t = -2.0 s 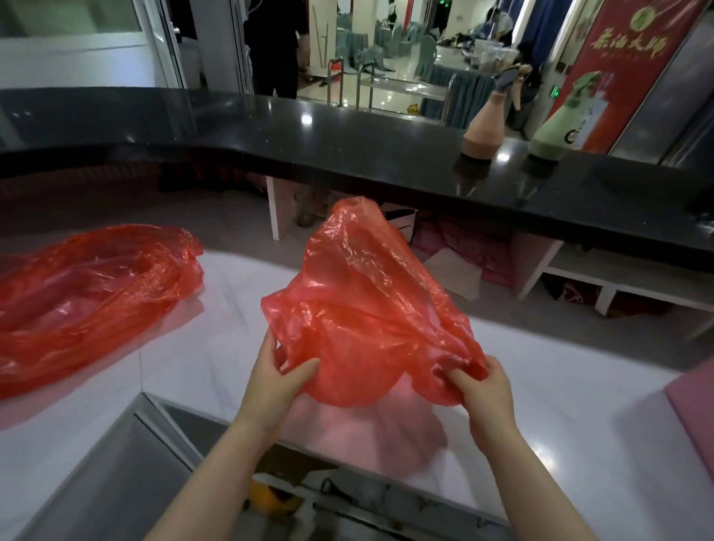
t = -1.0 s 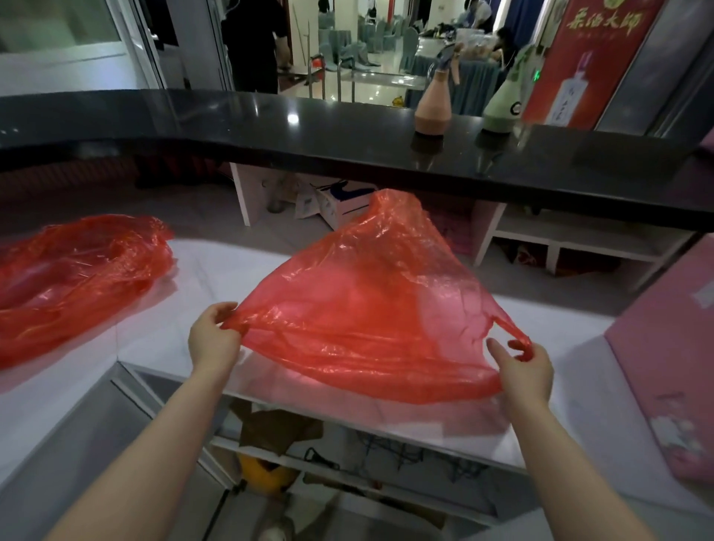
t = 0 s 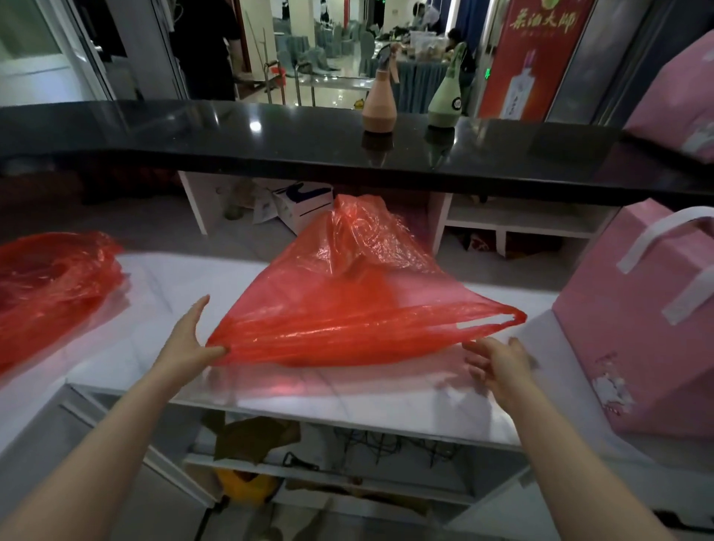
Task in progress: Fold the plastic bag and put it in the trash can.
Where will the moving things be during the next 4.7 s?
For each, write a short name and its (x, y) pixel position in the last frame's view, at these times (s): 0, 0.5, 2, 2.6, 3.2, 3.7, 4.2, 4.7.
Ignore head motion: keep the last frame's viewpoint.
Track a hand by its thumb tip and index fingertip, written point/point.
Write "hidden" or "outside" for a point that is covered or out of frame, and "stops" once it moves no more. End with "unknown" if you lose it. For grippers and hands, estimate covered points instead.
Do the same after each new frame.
red plastic bag: (355, 296) (363, 299) (319, 309) (345, 309) (319, 312) (293, 313) (280, 313) (280, 319)
left hand: (232, 348)/(210, 297) (319, 366)/(325, 348) (279, 263)/(286, 256) (312, 252)/(314, 254) (269, 233)/(273, 234) (208, 240)/(214, 244) (185, 232)/(191, 237) (183, 235)/(189, 241)
right hand: (475, 343)/(505, 335) (437, 310)/(432, 314) (369, 265)/(373, 269) (387, 252)/(386, 248) (373, 241)/(376, 230) (386, 262)/(377, 262) (417, 239)/(395, 259) (386, 283)/(382, 273)

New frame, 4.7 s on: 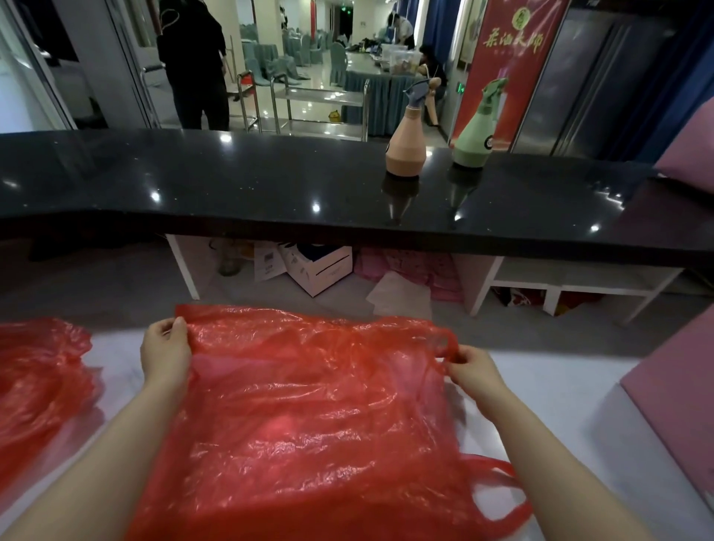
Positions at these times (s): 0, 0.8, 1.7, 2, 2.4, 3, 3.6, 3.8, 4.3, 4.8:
red plastic bag: (312, 429) (332, 429) (356, 427) (356, 421) (368, 412) (348, 431) (357, 433) (350, 441) (354, 434) (367, 437)
left hand: (176, 320)/(182, 323) (213, 316)/(213, 317) (300, 339)/(299, 317) (314, 367)/(294, 325) (316, 347)/(298, 312) (298, 392)/(280, 347) (287, 448)/(280, 394) (286, 479)/(275, 416) (289, 494)/(287, 438) (307, 528)/(286, 462)
right hand: (438, 369)/(433, 356) (514, 353)/(519, 337) (410, 347)/(407, 326) (400, 367)/(417, 330) (430, 347)/(450, 323) (370, 394)/(387, 354) (354, 450)/(381, 404) (344, 484)/(377, 429) (383, 490)/(381, 454) outside/(549, 491)

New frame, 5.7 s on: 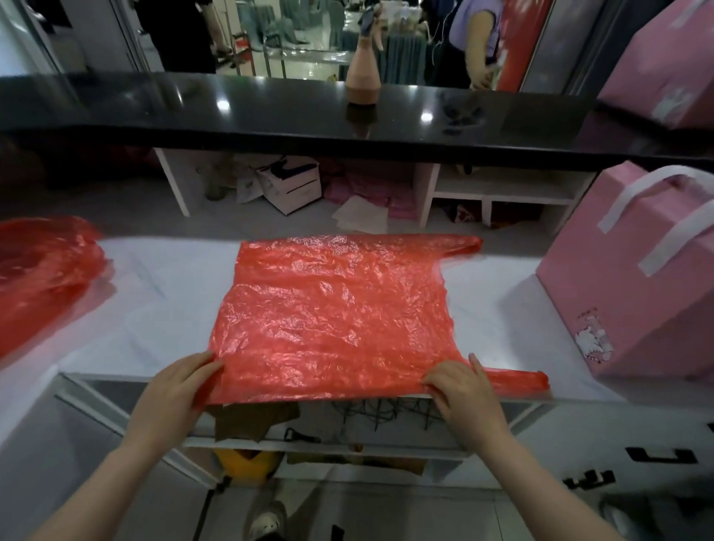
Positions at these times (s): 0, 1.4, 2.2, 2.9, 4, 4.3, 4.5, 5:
red plastic bag: (337, 316) (325, 308) (324, 307) (323, 297) (339, 304) (338, 298) (341, 300) (350, 291)
left hand: (201, 415)/(216, 369) (192, 318)/(193, 325) (205, 348)/(205, 344) (192, 315)/(198, 308) (203, 307)/(205, 296) (208, 298)/(215, 289) (234, 333)/(232, 293) (237, 314)/(231, 283)
right hand: (432, 399)/(426, 390) (414, 347)/(433, 324) (421, 305)/(424, 305) (427, 301)/(423, 298) (452, 305)/(456, 312) (448, 296)/(443, 318) (430, 322)/(438, 324) (436, 311)/(461, 289)

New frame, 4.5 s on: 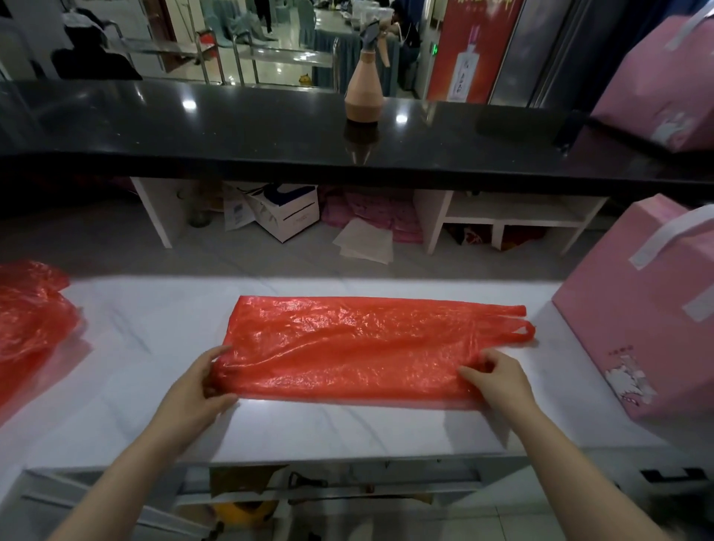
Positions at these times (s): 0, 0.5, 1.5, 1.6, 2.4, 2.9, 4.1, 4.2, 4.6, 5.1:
red plastic bag: (359, 348) (370, 338) (368, 344) (368, 344) (380, 355) (372, 364) (382, 350) (383, 352) (381, 358) (369, 351)
left hand: (240, 396)/(235, 348) (241, 372)/(232, 335) (261, 365)/(250, 344) (260, 364)/(251, 336) (291, 344)/(285, 311) (309, 349)/(310, 321) (325, 333)/(320, 298) (323, 333)/(319, 299) (320, 332)/(320, 301) (309, 331)/(307, 294)
right hand: (456, 366)/(465, 368) (465, 356)/(489, 330) (409, 364)/(424, 333) (412, 363)/(430, 334) (424, 366)/(443, 331) (413, 319)/(426, 290) (411, 300)/(442, 307) (412, 303)/(447, 312) (421, 314)/(460, 331) (419, 311)/(452, 307)

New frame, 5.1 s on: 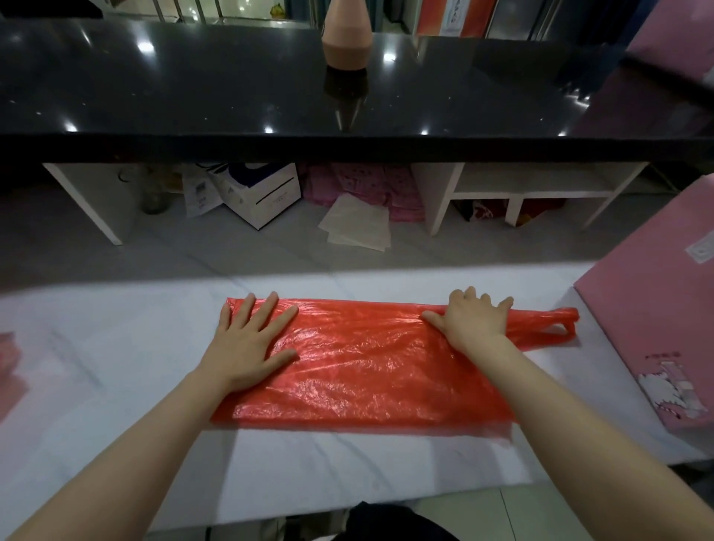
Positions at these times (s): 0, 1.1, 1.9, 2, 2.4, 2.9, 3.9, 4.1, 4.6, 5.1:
red plastic bag: (368, 363) (309, 342) (252, 346) (268, 348) (334, 382) (347, 369) (363, 374) (359, 379) stops
left hand: (295, 349)/(291, 300) (240, 363)/(222, 312) (182, 371)/(154, 356) (198, 384)/(184, 362) (240, 473)/(235, 415) (272, 532)/(283, 451) (294, 443)/(287, 477) (298, 450)/(291, 482) (350, 527)/(344, 444) (347, 513)/(347, 449)
right hand: (424, 310)/(461, 301) (356, 358)/(373, 311) (252, 392)/(263, 336) (260, 403)/(264, 346) (359, 432)/(367, 379) (362, 527)/(338, 471) (419, 448)/(427, 475) (418, 451)/(428, 426) (411, 441)/(418, 402) (416, 496)/(405, 445)

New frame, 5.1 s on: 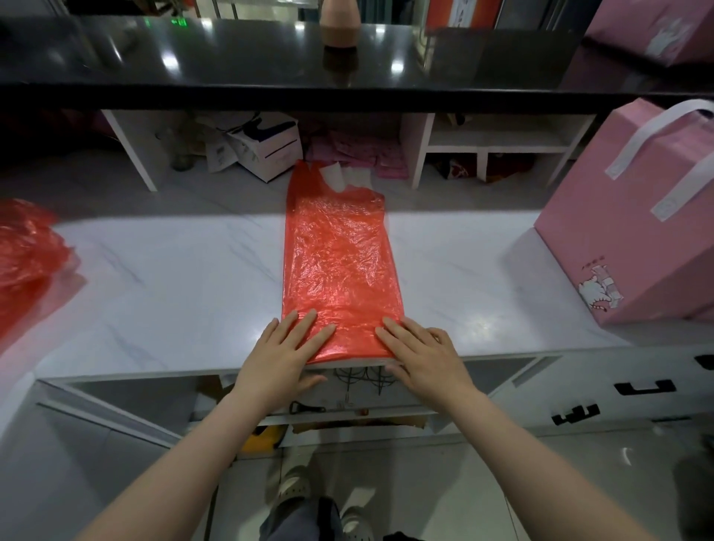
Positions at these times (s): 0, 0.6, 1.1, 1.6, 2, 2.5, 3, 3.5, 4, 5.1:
red plastic bag: (340, 270) (344, 262) (346, 266) (347, 268) (348, 269) (353, 274) (353, 277) (353, 278) (355, 284) (362, 291)
left hand: (330, 373)/(329, 319) (300, 329)/(302, 343) (300, 325)/(287, 307) (331, 352)/(333, 314) (337, 367)/(335, 315) (308, 333)/(313, 330) (308, 335)/(311, 308) (333, 358)/(328, 312) (307, 353)/(316, 332) (323, 356)/(326, 317)
right hand: (384, 362)/(377, 325) (405, 313)/(402, 334) (399, 307)/(396, 320) (394, 306)/(404, 305) (369, 363)/(370, 312) (407, 328)/(406, 336) (397, 320)/(414, 306) (392, 364)/(392, 318) (418, 342)/(414, 343) (400, 367)/(391, 319)

